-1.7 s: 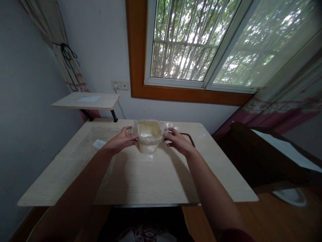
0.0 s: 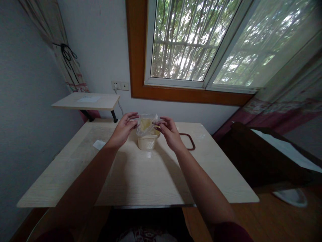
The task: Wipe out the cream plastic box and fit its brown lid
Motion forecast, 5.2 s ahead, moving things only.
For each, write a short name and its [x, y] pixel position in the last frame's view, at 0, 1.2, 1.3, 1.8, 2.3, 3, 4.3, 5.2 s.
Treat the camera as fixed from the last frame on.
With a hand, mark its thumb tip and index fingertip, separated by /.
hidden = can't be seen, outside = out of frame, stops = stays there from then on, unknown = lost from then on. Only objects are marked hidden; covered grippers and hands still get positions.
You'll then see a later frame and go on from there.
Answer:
clear plastic bag with white waste: [147, 126] [146, 130] [145, 130] [143, 127] [142, 121] [144, 125] [153, 121] [145, 120]
left hand: [137, 122]/[137, 114] [143, 125]/[148, 116] [143, 125]/[148, 120] [137, 119]/[140, 118] [127, 115]/[128, 113] [143, 121]/[145, 115] [151, 128]/[151, 118] [150, 119]/[149, 116]
right hand: [162, 125]/[162, 119] [147, 129]/[152, 120] [148, 128]/[153, 122] [148, 134]/[149, 122] [151, 131]/[153, 132] [145, 125]/[141, 120] [156, 119]/[155, 116] [154, 121]/[154, 112]

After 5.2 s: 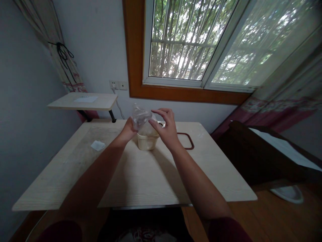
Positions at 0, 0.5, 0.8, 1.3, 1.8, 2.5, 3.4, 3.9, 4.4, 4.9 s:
clear plastic bag with white waste: [142, 120] [120, 112] [118, 118] [114, 129] [123, 135] [137, 143] [133, 142] [143, 139] [139, 145] [136, 148]
cream plastic box: [148, 137] [148, 137] [148, 137] [150, 133] [158, 132] [165, 131] stops
left hand: [148, 119]/[147, 116] [118, 102]/[115, 100] unknown
right hand: [152, 121]/[151, 112] [155, 132]/[155, 131] [154, 137]/[154, 135] [157, 135]/[157, 133] [167, 133]/[166, 132] [138, 154]/[141, 139] [137, 151]/[140, 137] [138, 138]/[137, 137] [153, 135]/[149, 134] [158, 137]/[155, 146]

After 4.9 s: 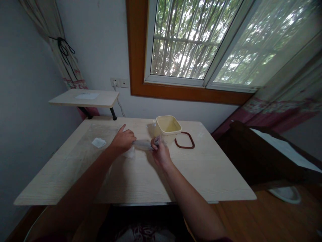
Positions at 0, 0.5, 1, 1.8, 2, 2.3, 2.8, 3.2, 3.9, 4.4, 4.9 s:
clear plastic bag with white waste: [137, 146] [134, 148] [135, 148] [121, 146] [119, 146] [118, 146] [118, 147] [121, 147] [125, 147] stops
left hand: [131, 141]/[134, 144] [130, 146]/[131, 148] [134, 151]/[142, 142] [139, 151]/[141, 150] [145, 152]/[148, 144] [146, 150]/[146, 150] [145, 153]/[146, 152] [147, 151]/[145, 154] [146, 150]/[148, 153] [147, 153]/[145, 156] [148, 156]/[145, 157]
right hand: [159, 135]/[157, 144] [157, 138]/[155, 145] [160, 140]/[157, 141] [165, 140]/[162, 143] [165, 141]/[161, 145] [164, 143]/[163, 143] [144, 151]/[146, 145] [153, 146]/[156, 149] [146, 149]/[146, 147] [155, 144]/[154, 149] [151, 144]/[150, 146]

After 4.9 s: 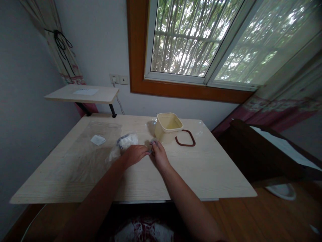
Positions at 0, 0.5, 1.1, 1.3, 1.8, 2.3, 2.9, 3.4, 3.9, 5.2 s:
clear plastic bag with white waste: [127, 143] [127, 143] [129, 142] [133, 141] [135, 139] [139, 138] [142, 138] stops
left hand: [149, 153]/[146, 154] [145, 146]/[145, 150] [148, 153]/[148, 152] [147, 152]/[148, 152] [143, 148]/[146, 148] [145, 151]/[147, 144] [139, 142]/[140, 143] [143, 145]/[143, 139] [144, 146]/[142, 144] [139, 145]/[143, 142]
right hand: [152, 142]/[151, 144] [150, 146]/[149, 142] [152, 142]/[151, 144] [152, 147]/[148, 145] [143, 153]/[145, 158] [145, 145]/[146, 150] [147, 144]/[147, 146] [149, 142]/[150, 144] stops

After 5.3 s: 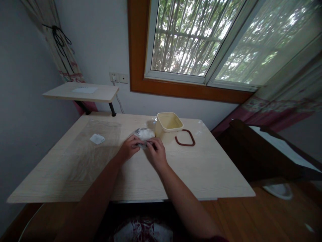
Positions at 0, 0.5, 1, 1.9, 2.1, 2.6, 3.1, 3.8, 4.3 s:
left hand: [139, 147]/[144, 144] [141, 147]/[141, 142] [142, 145]/[141, 140] [143, 146]/[143, 142] [143, 146]/[144, 143] [141, 145]/[142, 144] [144, 147]/[144, 145] stops
right hand: [148, 144]/[147, 142] [142, 148]/[144, 146] [144, 147]/[143, 143] [148, 144]/[146, 143] [147, 144]/[145, 143] [143, 148]/[145, 144] [147, 147]/[145, 146] stops

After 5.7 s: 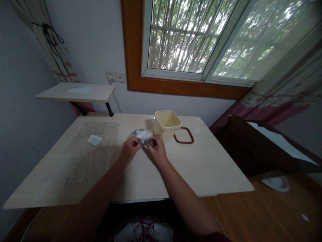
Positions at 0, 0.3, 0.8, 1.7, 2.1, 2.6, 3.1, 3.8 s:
clear plastic bag with white waste: [143, 135] [142, 134] [139, 134] [138, 133] [137, 133] [139, 134] [135, 136] [134, 137]
left hand: [141, 144]/[139, 144] [141, 143]/[139, 144] [142, 142]/[141, 144] [141, 142]/[140, 143] [142, 144]/[141, 145] [141, 141]/[141, 141] [139, 145]/[143, 145] [146, 148]/[147, 141]
right hand: [147, 144]/[148, 140] [147, 145]/[144, 144] [144, 145]/[142, 142] [143, 146]/[142, 143] [145, 146]/[143, 144] [147, 145]/[147, 144] [145, 146]/[146, 146] [148, 142]/[151, 142]

